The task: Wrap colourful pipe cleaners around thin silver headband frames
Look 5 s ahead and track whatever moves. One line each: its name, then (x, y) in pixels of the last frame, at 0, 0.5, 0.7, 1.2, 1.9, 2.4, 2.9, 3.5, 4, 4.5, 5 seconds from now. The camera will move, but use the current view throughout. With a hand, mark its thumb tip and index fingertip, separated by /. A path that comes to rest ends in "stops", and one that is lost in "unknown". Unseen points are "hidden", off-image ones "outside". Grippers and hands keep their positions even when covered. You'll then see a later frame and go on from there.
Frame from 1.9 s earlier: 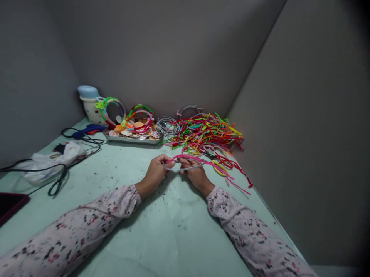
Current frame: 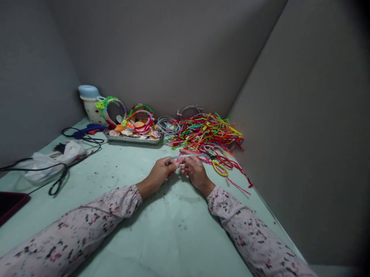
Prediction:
pink pipe cleaner: (192, 153) (184, 149) (183, 148) (183, 148) (183, 148) (183, 149) (185, 152) (184, 150) (184, 151) (185, 156) (183, 150)
left hand: (180, 163)/(175, 170) (179, 162)/(175, 168) (177, 160)/(172, 166) (176, 159)/(172, 166) (176, 164)/(175, 165) (175, 163)/(173, 168) (173, 163)/(172, 169) (175, 161)/(172, 168) (175, 161)/(172, 168) (174, 161)/(171, 168) (177, 162)/(174, 158)
right hand: (185, 158)/(181, 152) (183, 160)/(182, 148) (184, 158)/(183, 153) (182, 159)/(180, 166) (184, 158)/(182, 167) (184, 160)/(181, 167) (183, 160)/(180, 169) (181, 160)/(179, 169) (182, 161)/(180, 169) (181, 161)/(179, 170) (183, 156)/(182, 167)

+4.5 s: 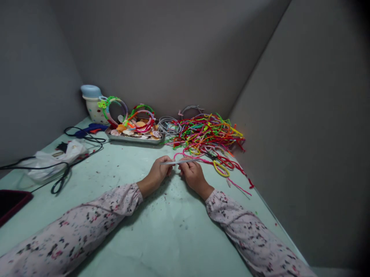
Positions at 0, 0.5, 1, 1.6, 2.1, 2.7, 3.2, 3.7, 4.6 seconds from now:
pink pipe cleaner: (187, 155) (184, 150) (184, 150) (185, 150) (185, 151) (194, 166) (195, 169) (206, 181) (208, 181)
left hand: (175, 161)/(172, 168) (178, 162)/(175, 157) (177, 162)/(177, 158) (178, 161)/(178, 158) (178, 161)/(178, 159) (178, 162)/(179, 161) (178, 161)/(178, 161) (178, 163)/(178, 163) (178, 163)/(178, 165)

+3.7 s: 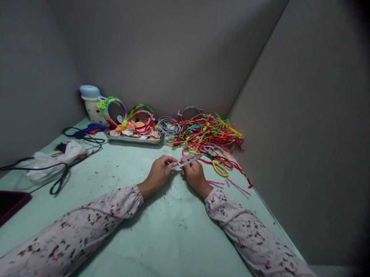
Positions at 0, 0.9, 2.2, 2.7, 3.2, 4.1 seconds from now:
thin silver headband frame: (187, 162) (186, 161) (185, 160) (186, 163) (162, 138) (176, 144)
pink pipe cleaner: (205, 181) (207, 181) (206, 181) (206, 180) (189, 163) (203, 183)
left hand: (177, 164)/(177, 164) (177, 164)/(177, 166) (178, 163)/(176, 170) (176, 163)/(175, 168) (166, 153)/(164, 160) (178, 161)/(174, 168)
right hand: (183, 159)/(182, 167) (183, 159)/(182, 168) (183, 159)/(183, 169) (182, 159)/(182, 167) (172, 172)/(169, 174) (184, 157)/(183, 161)

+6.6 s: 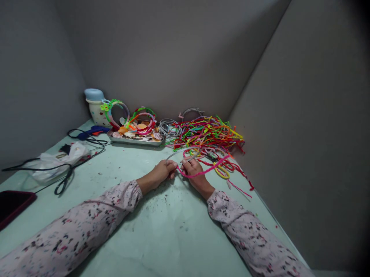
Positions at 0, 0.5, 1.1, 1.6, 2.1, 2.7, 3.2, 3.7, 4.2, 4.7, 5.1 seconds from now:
thin silver headband frame: (180, 150) (181, 149) (187, 158) (185, 152) (186, 152) (187, 157) (188, 158) (189, 161) (189, 172) (190, 168) (190, 164)
pink pipe cleaner: (203, 173) (197, 163) (202, 181) (204, 175) (200, 159) (202, 156) (207, 156) (209, 159) (201, 162) stops
left hand: (179, 165)/(176, 172) (180, 164)/(177, 172) (177, 168)/(176, 169) (176, 166)/(176, 164) stops

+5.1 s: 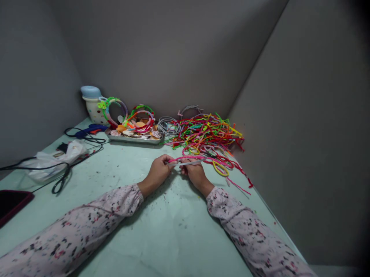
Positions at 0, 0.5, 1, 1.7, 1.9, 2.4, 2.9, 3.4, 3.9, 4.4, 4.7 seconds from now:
pink pipe cleaner: (199, 158) (198, 156) (197, 156) (191, 153) (186, 150) (184, 148) (184, 149) (184, 150) (186, 155) (185, 152) (184, 150)
right hand: (181, 159)/(182, 167) (181, 160)/(179, 167) (181, 160)/(180, 165) (181, 161)/(179, 151) (182, 160)/(181, 150) (182, 160)/(181, 156) (182, 159)/(182, 168) (182, 159)/(181, 169) (180, 162)/(179, 170) (182, 159)/(181, 169) (183, 158)/(183, 167)

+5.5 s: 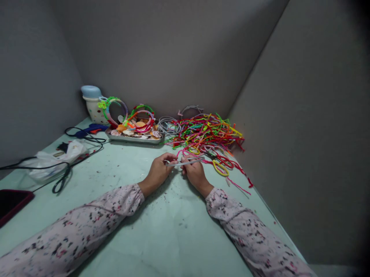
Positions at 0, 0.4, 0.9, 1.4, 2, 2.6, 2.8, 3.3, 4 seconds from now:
thin silver headband frame: (189, 162) (188, 160) (190, 163) (187, 168) (189, 164) (187, 168) (187, 167) (187, 166) (176, 146)
pink pipe cleaner: (184, 152) (184, 154) (193, 164) (192, 162) (204, 178) (192, 173) (196, 174) (198, 175) (189, 173)
left hand: (179, 162)/(178, 160) (178, 162)/(177, 159) (180, 162)/(179, 161) (178, 161)/(178, 160) (178, 161)/(178, 161) (177, 161)/(178, 162) (177, 162)/(178, 162) (176, 161)/(177, 162) (168, 156)/(168, 159)
right hand: (183, 158)/(182, 166) (184, 158)/(183, 165) (184, 158)/(183, 165) (183, 157)/(181, 165) (183, 158)/(182, 165) (183, 158)/(181, 163) (183, 158)/(182, 164) (182, 157)/(181, 164) (198, 148)/(195, 152)

